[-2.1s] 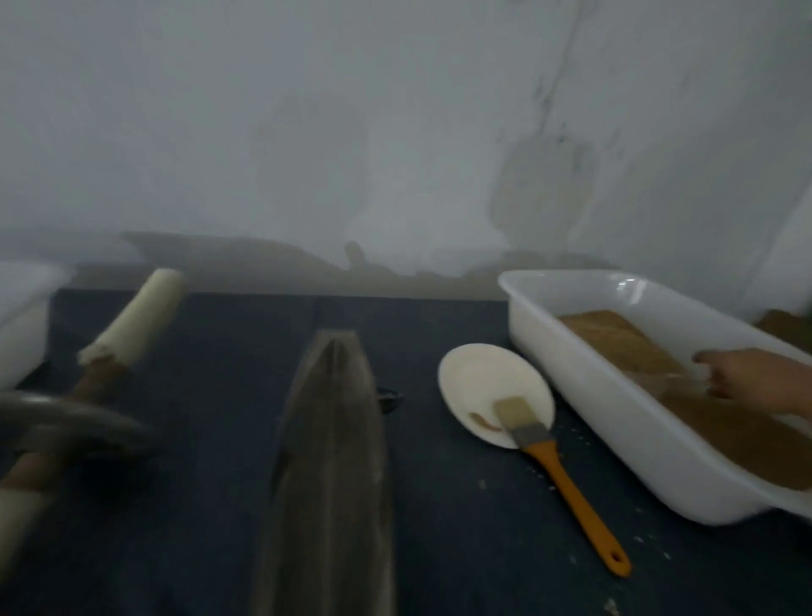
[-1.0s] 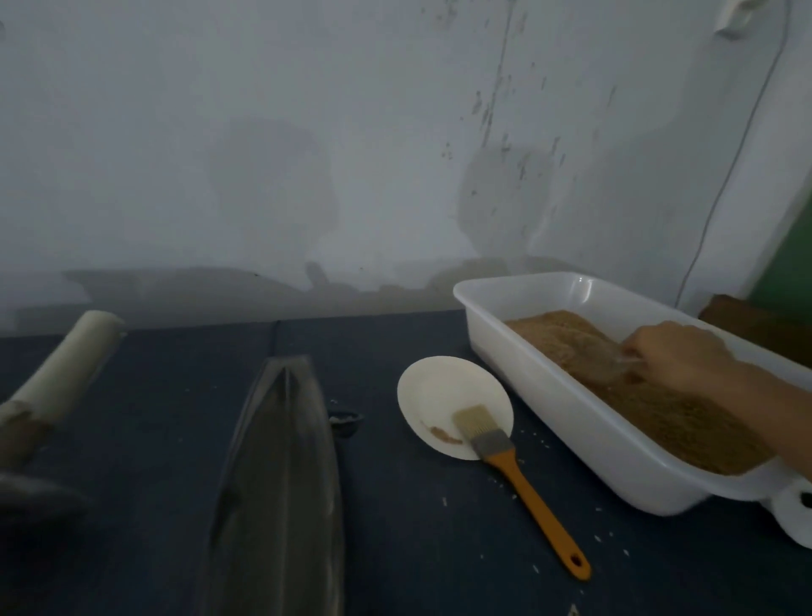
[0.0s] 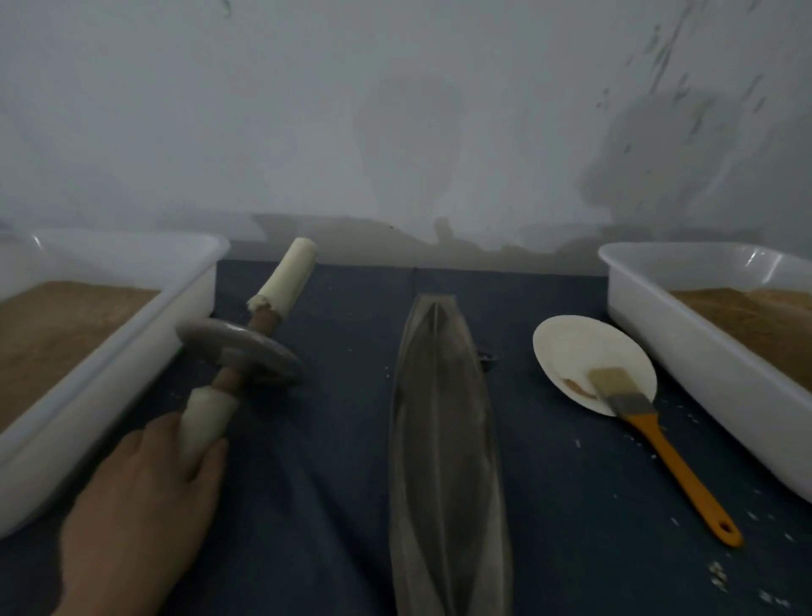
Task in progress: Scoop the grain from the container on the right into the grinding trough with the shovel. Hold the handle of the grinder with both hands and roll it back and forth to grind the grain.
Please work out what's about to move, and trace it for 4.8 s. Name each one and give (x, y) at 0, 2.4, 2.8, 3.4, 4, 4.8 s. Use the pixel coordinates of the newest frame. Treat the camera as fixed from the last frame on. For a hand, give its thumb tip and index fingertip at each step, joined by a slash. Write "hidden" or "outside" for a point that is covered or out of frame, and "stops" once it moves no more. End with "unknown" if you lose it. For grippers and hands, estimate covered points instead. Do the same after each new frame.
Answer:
metal grinding wheel with wooden handles: hidden hidden hidden hidden (451, 426) (441, 364)

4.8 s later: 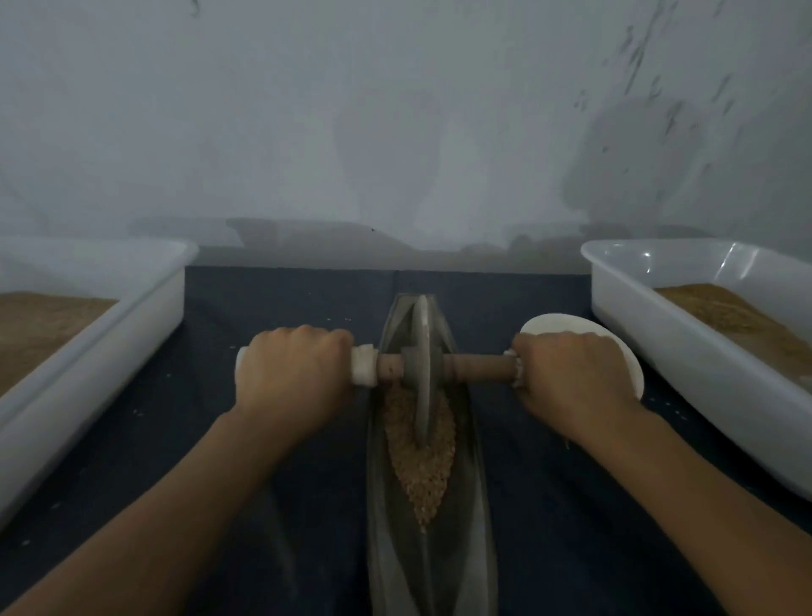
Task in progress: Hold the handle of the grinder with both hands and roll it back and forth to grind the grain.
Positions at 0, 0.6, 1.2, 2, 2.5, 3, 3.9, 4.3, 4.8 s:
metal grinding wheel with wooden handles: (424, 368) (420, 421) (425, 374) (419, 405) (415, 366) (419, 340) (413, 385) (407, 349) (429, 398)
left hand: (335, 386)/(326, 376) (336, 428)/(305, 420) (341, 369)/(329, 368) (322, 420)/(310, 409) (343, 370)/(325, 369) (348, 349)/(335, 345) (343, 388)/(324, 380) (349, 358)/(332, 355) (336, 388)/(324, 390)
right hand: (508, 364)/(528, 371) (529, 421)/(551, 428) (509, 380)/(527, 385) (524, 406)/(541, 405) (502, 361)/(521, 363) (493, 340)/(507, 343) (509, 391)/(519, 384) (497, 349)/(506, 342) (515, 407)/(537, 412)

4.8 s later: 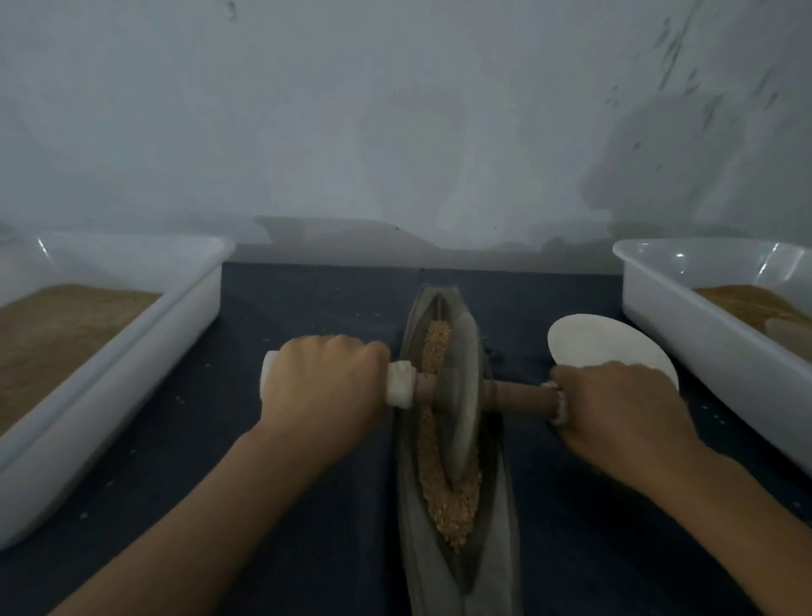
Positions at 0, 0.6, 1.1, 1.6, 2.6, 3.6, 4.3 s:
metal grinding wheel with wooden handles: (461, 394) (453, 406) (456, 370) (439, 343) (448, 409) (441, 343) (447, 349)
left hand: (369, 382)/(359, 383) (355, 416)/(347, 402) (378, 360)/(368, 358) (370, 348)/(359, 353) (349, 436)/(344, 419) (368, 351)/(363, 350) (364, 350)/(360, 353)
right hand: (546, 405)/(570, 411) (562, 426)/(576, 415) (537, 380)/(557, 383) (528, 346)/(542, 341) (567, 427)/(581, 417) (526, 347)/(542, 345) (530, 353)/(548, 354)

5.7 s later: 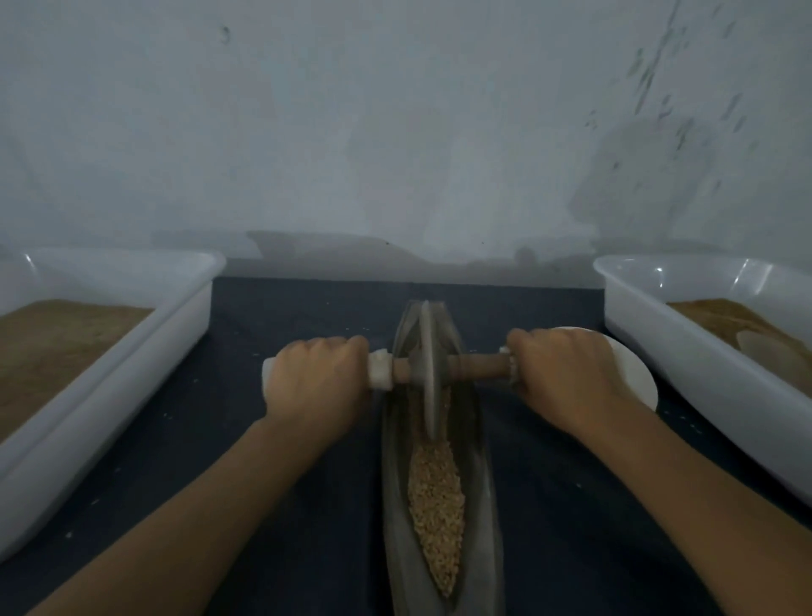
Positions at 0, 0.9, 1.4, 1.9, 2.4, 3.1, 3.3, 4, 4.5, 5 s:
metal grinding wheel with wooden handles: (430, 370) (444, 425) (436, 384) (429, 393) (439, 437) (439, 415) (439, 379) (435, 380) (439, 428) (451, 441)
left hand: (363, 372)/(350, 371) (334, 451)/(337, 431) (363, 382)/(351, 384) (341, 419)/(338, 413) (347, 452)/(334, 443) (341, 440)/(339, 429) (365, 374)/(357, 379) (358, 380)/(349, 386) (340, 451)/(336, 441) (338, 456)/(337, 446)
right hand: (517, 371)/(528, 366) (547, 461)/(558, 441) (520, 391)/(532, 385) (524, 397)/(534, 390) (547, 476)/(568, 462) (544, 449)/(559, 438) (519, 397)/(538, 396) (514, 379)/(529, 380) (539, 437)/(556, 436) (550, 460)/(570, 456)

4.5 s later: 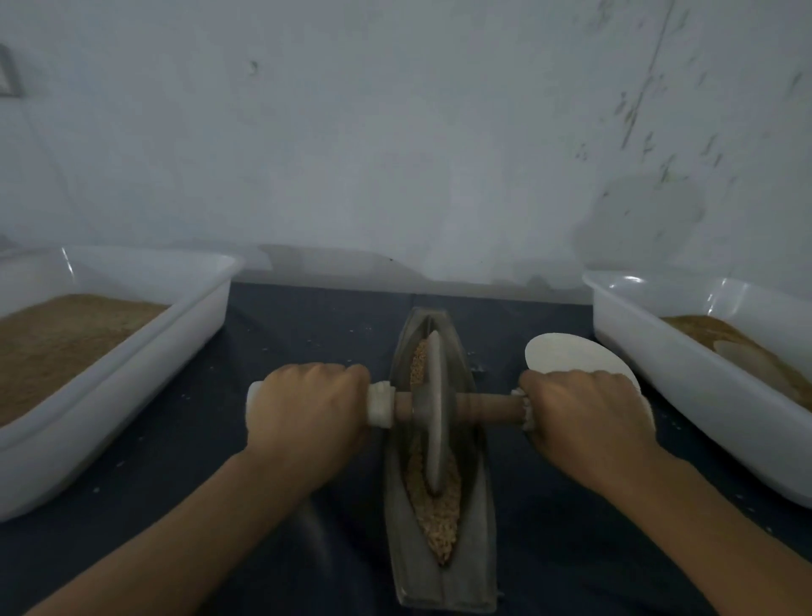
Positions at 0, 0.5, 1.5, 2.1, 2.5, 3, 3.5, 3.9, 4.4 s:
metal grinding wheel with wooden handles: (436, 409) (447, 419) (438, 382) (441, 409) (437, 386) (428, 362) (434, 394) (437, 394) (430, 362)
left hand: (345, 429)/(344, 412) (344, 431)/(345, 413) (359, 379)/(352, 377) (341, 436)/(345, 411) (365, 385)/(358, 380) (370, 357)/(360, 358) (360, 389)/(349, 391) (367, 387)/(357, 382) (363, 367)/(357, 363)
right hand: (529, 424)/(544, 420) (538, 444)/(556, 437) (519, 394)/(533, 391) (529, 423)/(543, 419) (512, 394)/(526, 388) (503, 365)/(511, 356) (513, 391)/(526, 389) (515, 407)/(530, 400) (501, 363)/(514, 363)

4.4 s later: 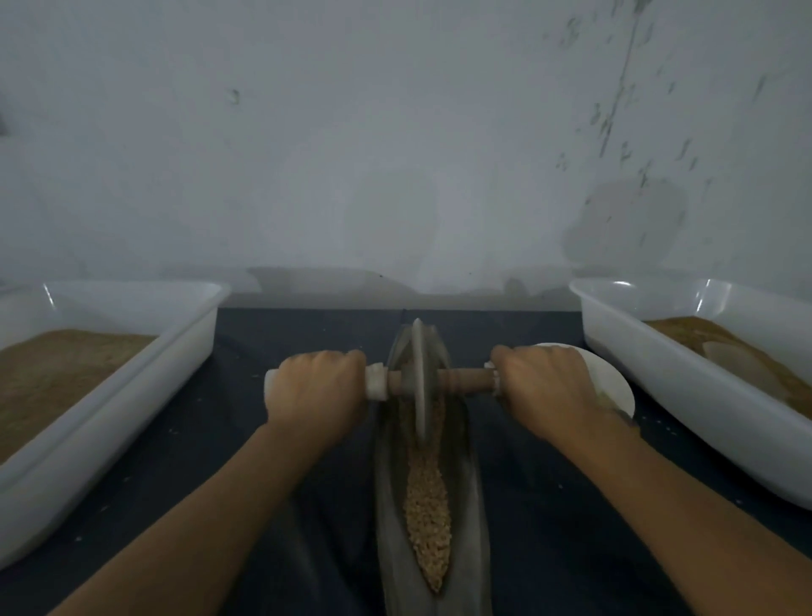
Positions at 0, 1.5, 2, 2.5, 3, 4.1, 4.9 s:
metal grinding wheel with wooden handles: (420, 381) (417, 395) (419, 392) (422, 433) (426, 428) (421, 382) (423, 384)
left hand: (353, 390)/(346, 387) (357, 393)/(342, 394) (355, 395)/(343, 395) (340, 446)/(330, 444) (343, 446)/(340, 431) (349, 388)/(347, 388) (354, 384)/(345, 387)
right hand: (492, 378)/(505, 376) (497, 391)/(505, 383) (501, 393)/(504, 382) (519, 450)/(525, 430) (517, 447)/(527, 431) (500, 382)/(512, 379) (493, 382)/(505, 374)

